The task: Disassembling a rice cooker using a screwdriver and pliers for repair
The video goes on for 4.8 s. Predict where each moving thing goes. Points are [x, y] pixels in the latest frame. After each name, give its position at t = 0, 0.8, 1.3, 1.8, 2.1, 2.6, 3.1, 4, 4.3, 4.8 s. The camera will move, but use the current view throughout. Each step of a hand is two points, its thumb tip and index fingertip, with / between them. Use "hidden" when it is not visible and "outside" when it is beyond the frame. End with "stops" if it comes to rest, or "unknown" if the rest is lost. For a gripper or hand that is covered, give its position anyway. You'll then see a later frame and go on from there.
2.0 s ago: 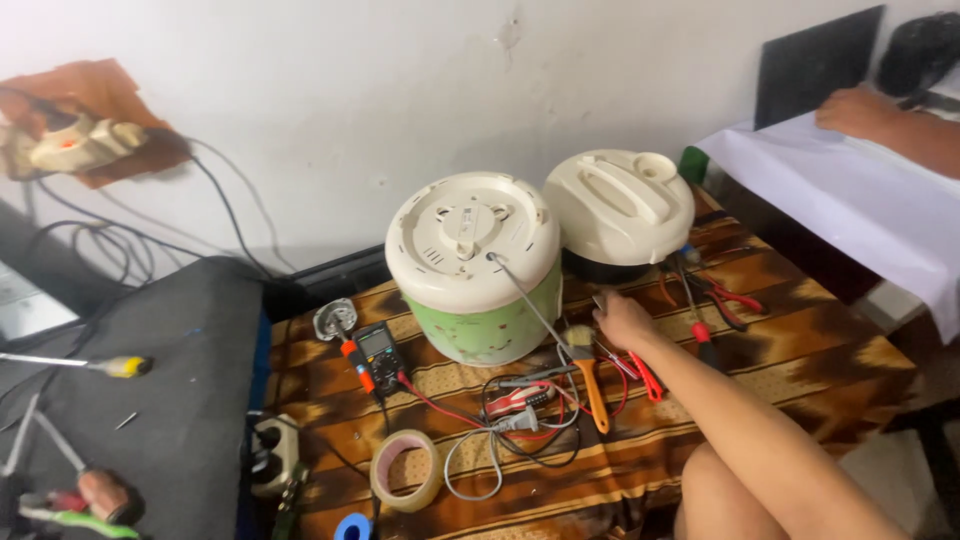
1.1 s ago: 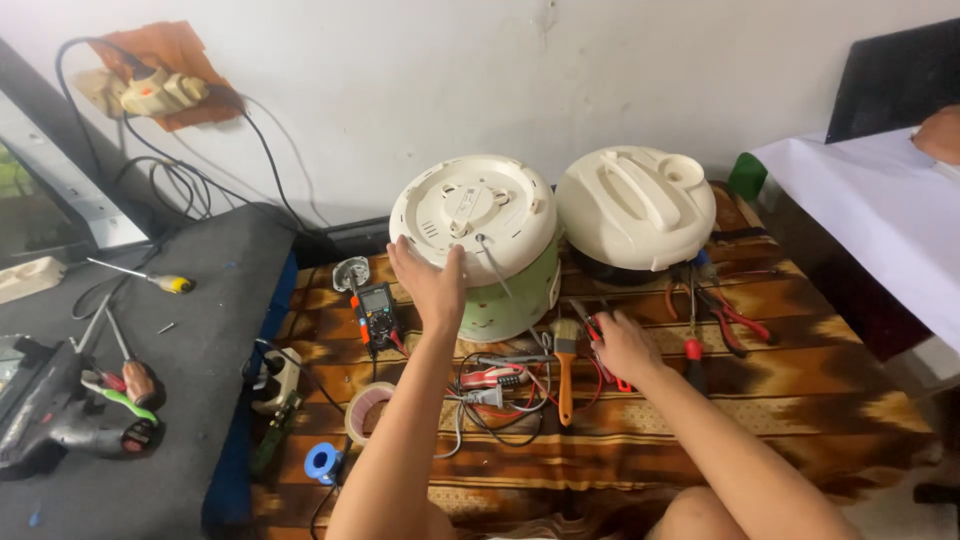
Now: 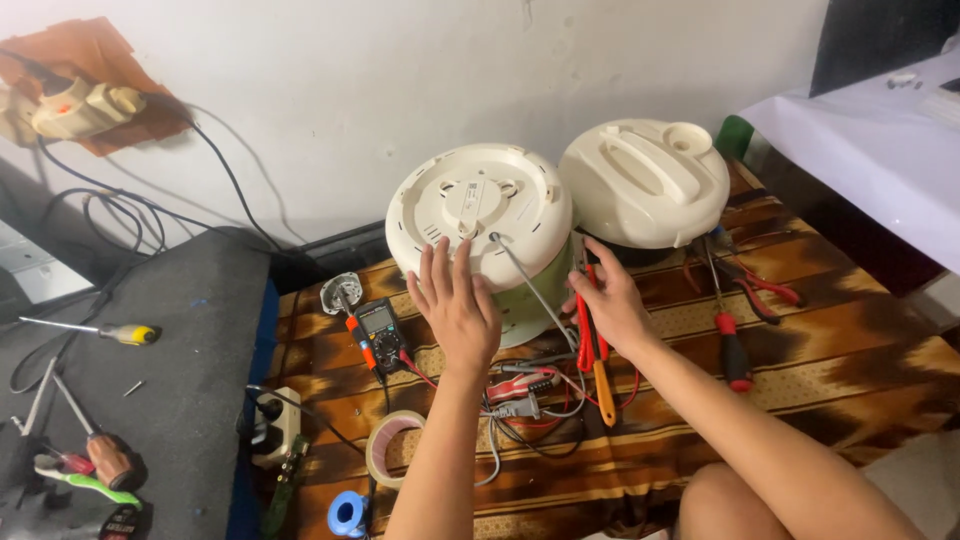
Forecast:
red utility knife: [585, 312] [575, 323] [575, 327] [568, 344] [569, 349] [576, 345] [576, 345] [576, 354] [577, 349] [580, 345]
right hand: [573, 275]/[585, 241] [572, 268]/[558, 272] [574, 265]/[568, 268] [569, 280]/[570, 276] [563, 285]/[567, 276] [567, 277]/[572, 267] [569, 277]/[572, 268] [564, 284]/[567, 275] [564, 281]/[568, 272] [566, 275]/[571, 266]

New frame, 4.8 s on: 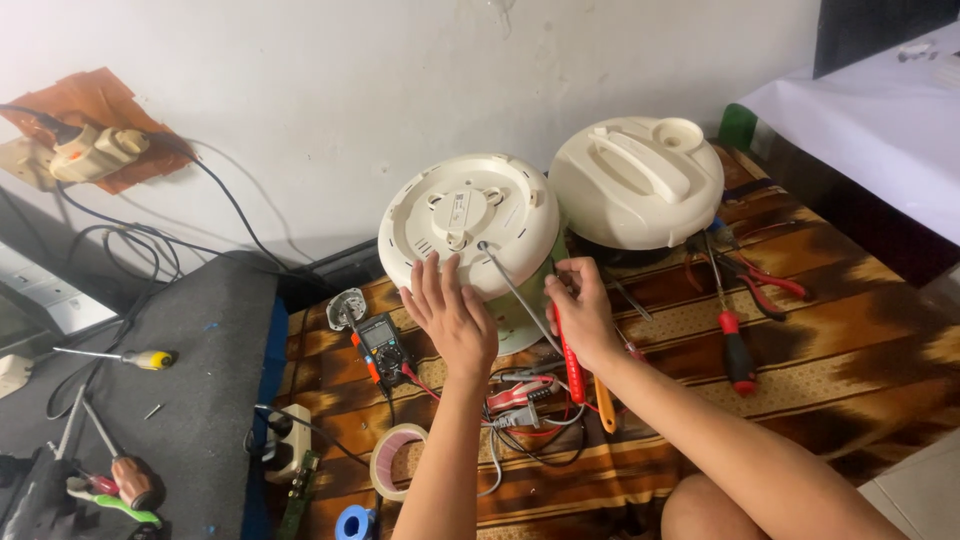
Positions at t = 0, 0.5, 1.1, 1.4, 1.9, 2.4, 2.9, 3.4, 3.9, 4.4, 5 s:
right hand: [551, 278]/[556, 268] [553, 282]/[554, 273] [553, 268]/[557, 259] [555, 275]/[556, 264] [554, 275]/[560, 248] [558, 274]/[553, 248] [563, 271]/[559, 247] [558, 278]/[560, 266] [555, 272]/[558, 251] [564, 270]/[568, 252] [554, 277]/[559, 259]

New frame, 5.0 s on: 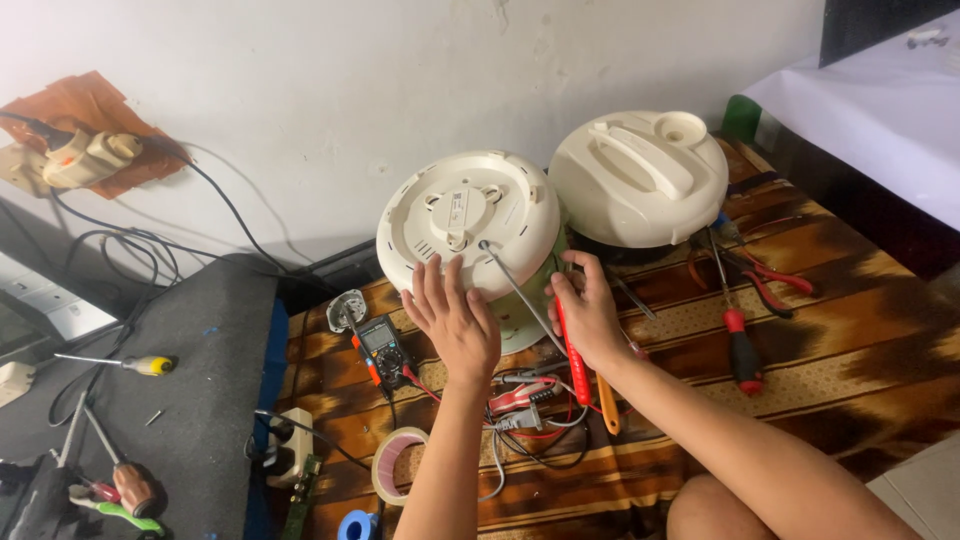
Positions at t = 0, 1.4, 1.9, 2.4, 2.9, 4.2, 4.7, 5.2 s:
red utility knife: [573, 348] [570, 345] [569, 342] [586, 330] [578, 345] [583, 339] stops
right hand: [554, 277]/[559, 259] [558, 272]/[555, 251] [562, 270]/[558, 249] [580, 259]/[581, 235] [557, 275]/[561, 249] [566, 267]/[559, 247] [565, 273]/[571, 252] [561, 275]/[563, 256]

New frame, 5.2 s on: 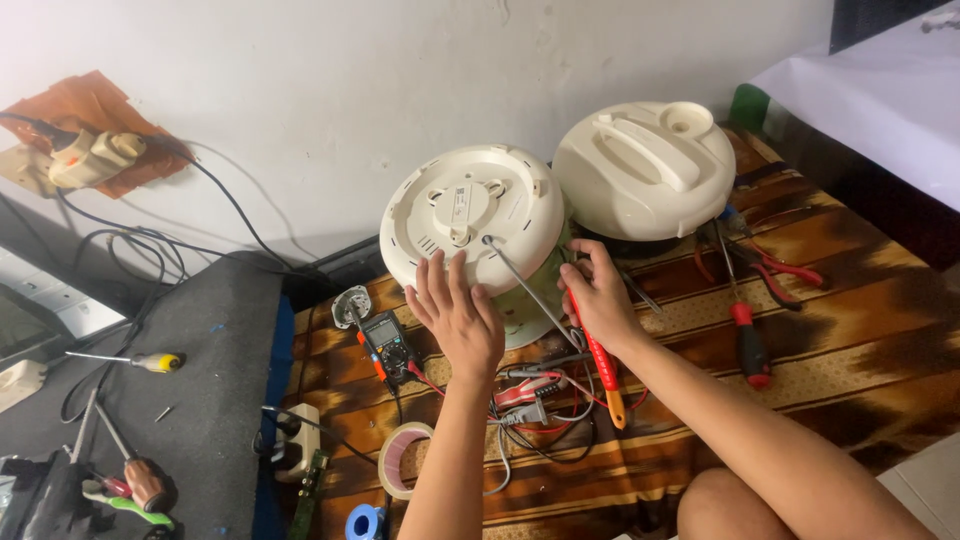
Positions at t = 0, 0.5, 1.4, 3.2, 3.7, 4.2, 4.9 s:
red utility knife: [591, 337] [587, 334] [618, 322] [710, 369] [680, 368] [681, 350] [668, 327]
green and white rice cooker body: [475, 245] [476, 247] [480, 249] [484, 266] [484, 266] [484, 266] [481, 258]
right hand: [565, 268]/[567, 248] [564, 265]/[562, 246] [594, 253]/[605, 236] [708, 382]/[708, 356] [684, 390]/[693, 355] [669, 363]/[668, 360] [685, 334]/[662, 322]

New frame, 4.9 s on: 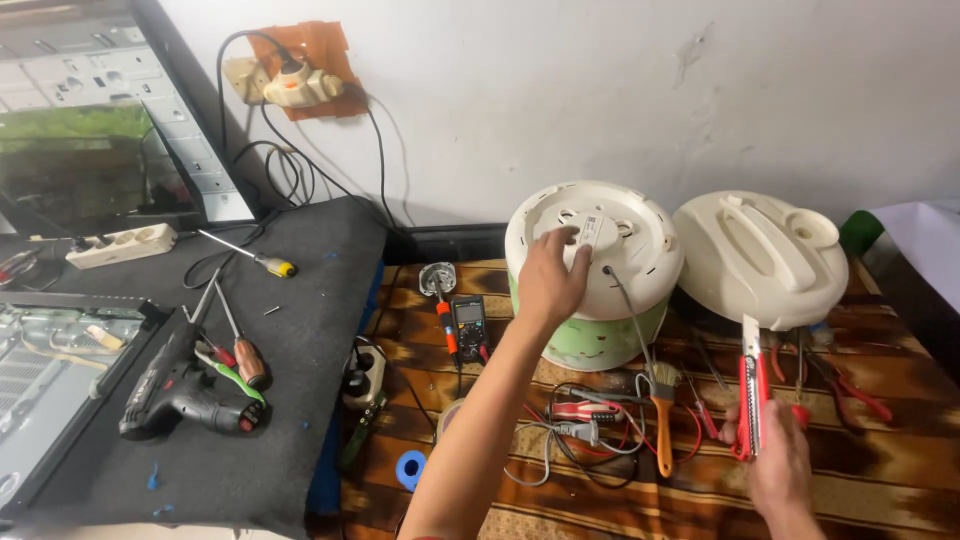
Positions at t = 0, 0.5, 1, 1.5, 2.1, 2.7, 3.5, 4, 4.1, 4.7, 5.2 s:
red utility knife: [751, 393] [679, 258] [664, 268] [754, 411] [702, 216] [697, 223] [687, 228] [690, 235] [689, 233] [713, 391] [703, 391]
left hand: [586, 250]/[575, 235] [608, 257]/[581, 213] [606, 256]/[582, 214] [604, 251]/[585, 214] [609, 258]/[586, 219] [607, 262]/[585, 224] [608, 261]/[589, 224] [606, 260]/[588, 223] [605, 261]/[588, 224] [611, 252]/[594, 222] [624, 234]/[631, 216]
right hand: [769, 404]/[745, 387] [686, 271]/[677, 254] [677, 268]/[687, 270] [758, 414]/[749, 400] [690, 220]/[680, 216] [682, 227]/[684, 237] [679, 231]/[681, 239] [680, 242]/[675, 247] [677, 237]/[675, 243] [687, 362]/[694, 369] [670, 376]/[678, 368]

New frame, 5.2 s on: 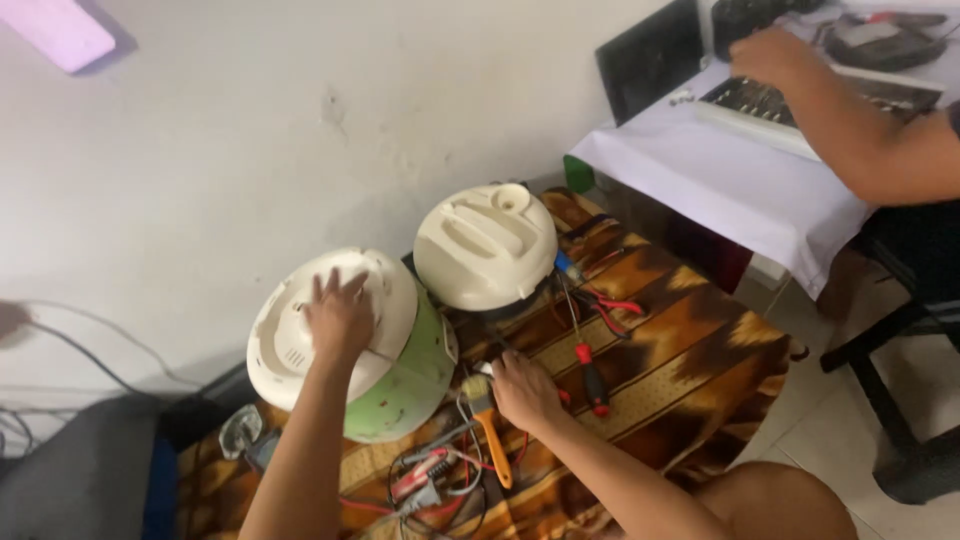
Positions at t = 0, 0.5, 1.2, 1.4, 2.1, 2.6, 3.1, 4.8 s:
orange-handled paintbrush: [487, 429] [487, 429] [489, 426] [489, 394] [339, 270] [333, 276] [255, 247] hidden
left hand: [365, 292]/[369, 271] [413, 277]/[413, 266] [351, 286]/[306, 289] [350, 284]/[305, 286] [344, 287]/[313, 291] [339, 286]/[313, 287] [345, 292]/[318, 293] [342, 284]/[309, 282]
right hand: [494, 383]/[499, 370] [488, 380]/[500, 369] [494, 436]/[494, 404] [502, 394]/[502, 356] [363, 262]/[376, 267] [340, 254]/[361, 256] [276, 256]/[281, 251] [290, 266]/[294, 279]

